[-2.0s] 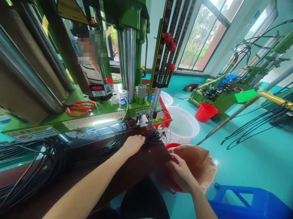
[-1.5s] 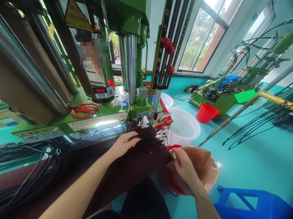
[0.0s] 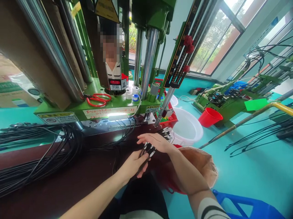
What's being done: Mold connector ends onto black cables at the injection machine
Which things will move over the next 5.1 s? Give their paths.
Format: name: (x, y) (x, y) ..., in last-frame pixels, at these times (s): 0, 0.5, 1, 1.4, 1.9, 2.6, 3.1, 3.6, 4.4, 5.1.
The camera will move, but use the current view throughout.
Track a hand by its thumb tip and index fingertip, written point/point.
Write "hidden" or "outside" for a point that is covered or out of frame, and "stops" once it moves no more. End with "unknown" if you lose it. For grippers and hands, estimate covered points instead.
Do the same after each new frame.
bunch of black cables with bare metal plugs: (145, 155) (146, 160) (134, 152) (141, 154) (147, 153) (139, 151) (148, 161) (143, 153) (140, 149) (142, 154)
slotted metal fixture bar: hidden (140, 120) (139, 123) (149, 136) (151, 135) (152, 132) (151, 135) (152, 135) (151, 135) (149, 136)
left hand: (150, 152)/(149, 159) (154, 149)/(152, 154) (140, 143)/(140, 147) (149, 147)/(147, 152) (153, 151)/(151, 156) (147, 144)/(147, 148) (156, 156)/(154, 160) (152, 147)/(148, 153) (145, 141)/(143, 145) (148, 144)/(146, 153)
right hand: (146, 136)/(137, 137) (139, 144)/(134, 138) (144, 130)/(140, 126) (159, 150)/(155, 148) (158, 145)/(151, 145) (158, 145)/(153, 140) (156, 146)/(153, 140) (158, 146)/(154, 141) (157, 146)/(153, 141) (157, 148)/(152, 142)

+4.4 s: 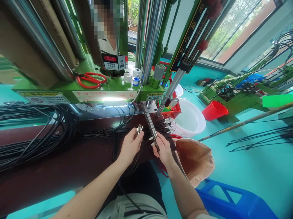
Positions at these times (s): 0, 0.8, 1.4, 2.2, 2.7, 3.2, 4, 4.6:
bunch of black cables with bare metal plugs: (137, 140) (140, 144) (137, 146) (137, 148) (137, 148) (137, 147) (134, 148) (133, 147)
slotted metal fixture bar: (151, 126) (149, 127) (148, 127) (144, 126) (144, 127) (143, 127) (143, 131) (142, 129)
left hand: (144, 132)/(141, 135) (147, 135)/(144, 144) (140, 129)/(141, 134) (143, 132)/(138, 140) (144, 132)/(138, 140) (143, 132)/(138, 139) (135, 130)/(133, 133) (139, 130)/(133, 134)
right hand: (157, 138)/(153, 131) (157, 140)/(152, 133) (156, 139)/(151, 133) (154, 140)/(149, 134) (154, 140)/(149, 134) (153, 140)/(148, 134) stops

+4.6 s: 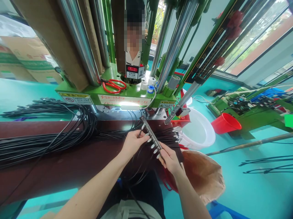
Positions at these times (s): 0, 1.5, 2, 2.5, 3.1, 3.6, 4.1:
bunch of black cables with bare metal plugs: (143, 152) (146, 153) (131, 172) (145, 148) (148, 142) (151, 138) (151, 138)
slotted metal fixture bar: (152, 136) (163, 140) (147, 157) (161, 137) (159, 134) stops
left hand: (149, 136)/(144, 139) (144, 139)/(144, 143) (139, 175)/(138, 174) (153, 137)/(152, 136) (131, 122)/(130, 119) (131, 125)/(134, 124) (132, 126)/(135, 126)
right hand: (161, 149)/(156, 141) (170, 157)/(167, 145) (162, 184)/(157, 165) (170, 148)/(165, 141) (167, 141)/(168, 140) unknown

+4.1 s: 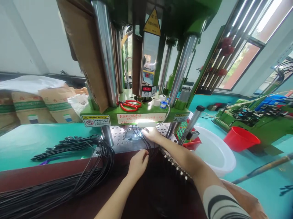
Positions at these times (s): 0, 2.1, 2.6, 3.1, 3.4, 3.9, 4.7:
slotted metal fixture bar: hidden hidden (139, 130) (143, 131) (153, 139) (155, 145) (157, 146)
bunch of black cables with molded plugs: (146, 141) (147, 140) (148, 148) (148, 170) (146, 183) (95, 147) (99, 147)
left hand: (146, 156)/(149, 155) (148, 134)/(148, 131) (152, 142)/(154, 145) (155, 171)/(156, 178) (153, 183)/(155, 182) (105, 138)/(110, 139) (103, 141)/(92, 151)

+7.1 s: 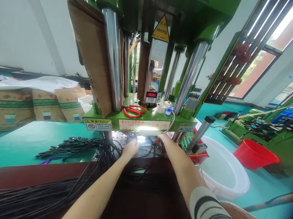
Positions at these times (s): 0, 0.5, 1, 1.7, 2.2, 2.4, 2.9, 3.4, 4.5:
left hand: (139, 143)/(137, 146) (135, 139)/(135, 137) (134, 139)/(135, 136) (146, 136)/(142, 136) (144, 135)/(144, 137) (141, 136)/(141, 135) (139, 137)/(140, 135) (147, 136)/(145, 138) (144, 136)/(143, 134)

